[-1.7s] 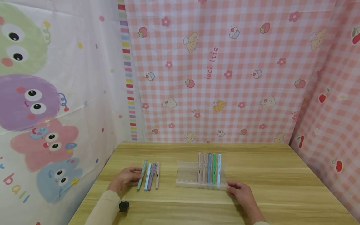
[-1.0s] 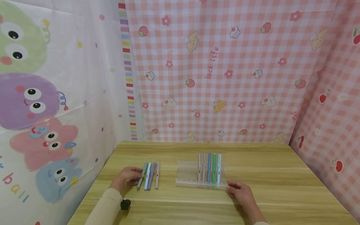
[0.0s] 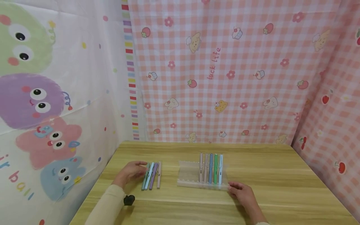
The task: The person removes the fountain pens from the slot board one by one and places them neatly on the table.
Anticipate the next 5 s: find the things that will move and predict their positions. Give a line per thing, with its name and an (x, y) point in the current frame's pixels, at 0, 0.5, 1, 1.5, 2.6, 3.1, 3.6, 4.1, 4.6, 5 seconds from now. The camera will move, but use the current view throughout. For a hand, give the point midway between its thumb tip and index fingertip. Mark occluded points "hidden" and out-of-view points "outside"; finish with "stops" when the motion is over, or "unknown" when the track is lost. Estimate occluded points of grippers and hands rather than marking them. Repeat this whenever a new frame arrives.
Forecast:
left hand: (148, 165) (157, 161) (170, 160) (181, 162) (193, 166) (196, 168) stops

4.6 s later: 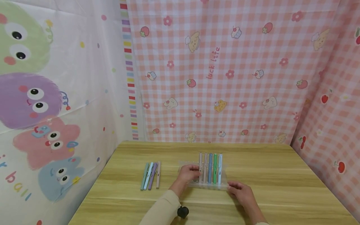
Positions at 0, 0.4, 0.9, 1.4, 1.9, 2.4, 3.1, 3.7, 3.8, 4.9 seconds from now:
pale pink fountain pen: (201, 168) (200, 166) (200, 164) (198, 160) (193, 157) (187, 155) (176, 153) (162, 153) (160, 153) (143, 160)
left hand: (199, 169) (198, 167) (198, 163) (196, 159) (192, 156) (187, 153) (176, 150) (163, 149) (161, 150) (145, 156)

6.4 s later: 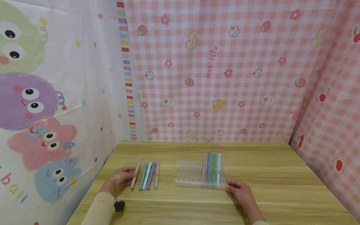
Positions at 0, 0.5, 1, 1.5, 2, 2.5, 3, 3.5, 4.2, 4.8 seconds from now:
left hand: (139, 169) (139, 170) (139, 171) (140, 172) (140, 169) (148, 162) (159, 160) (169, 160) (183, 162) (195, 166)

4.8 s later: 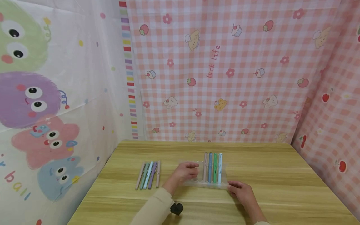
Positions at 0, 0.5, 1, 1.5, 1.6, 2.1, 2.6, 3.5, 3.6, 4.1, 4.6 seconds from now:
pale pink fountain pen: (205, 167) (205, 167) (205, 167) (205, 167) (205, 167) (205, 166) (204, 163) (201, 158) (199, 156) (192, 149) (184, 148)
left hand: (197, 166) (202, 167) (203, 168) (204, 169) (204, 169) (203, 167) (203, 164) (200, 157) (198, 155) (192, 149) (185, 147)

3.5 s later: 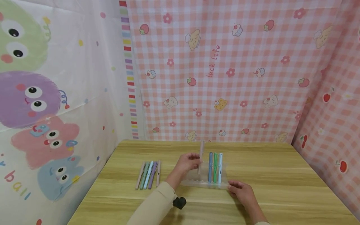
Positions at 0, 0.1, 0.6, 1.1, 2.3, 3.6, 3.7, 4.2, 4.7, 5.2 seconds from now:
pale pink fountain pen: (201, 157) (199, 156) (192, 149) (184, 148) (168, 148) (141, 159) (139, 160) (135, 166) (133, 172) (133, 174)
left hand: (200, 157) (199, 155) (192, 149) (185, 147) (169, 146) (143, 157) (142, 159) (138, 164) (136, 169) (136, 170)

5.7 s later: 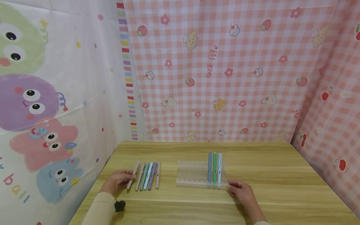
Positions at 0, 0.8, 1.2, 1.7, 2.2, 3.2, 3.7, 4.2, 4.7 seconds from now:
left hand: (137, 172) (138, 174) (138, 173) (138, 169) (146, 165) (175, 160) (191, 167) (201, 167) (205, 167)

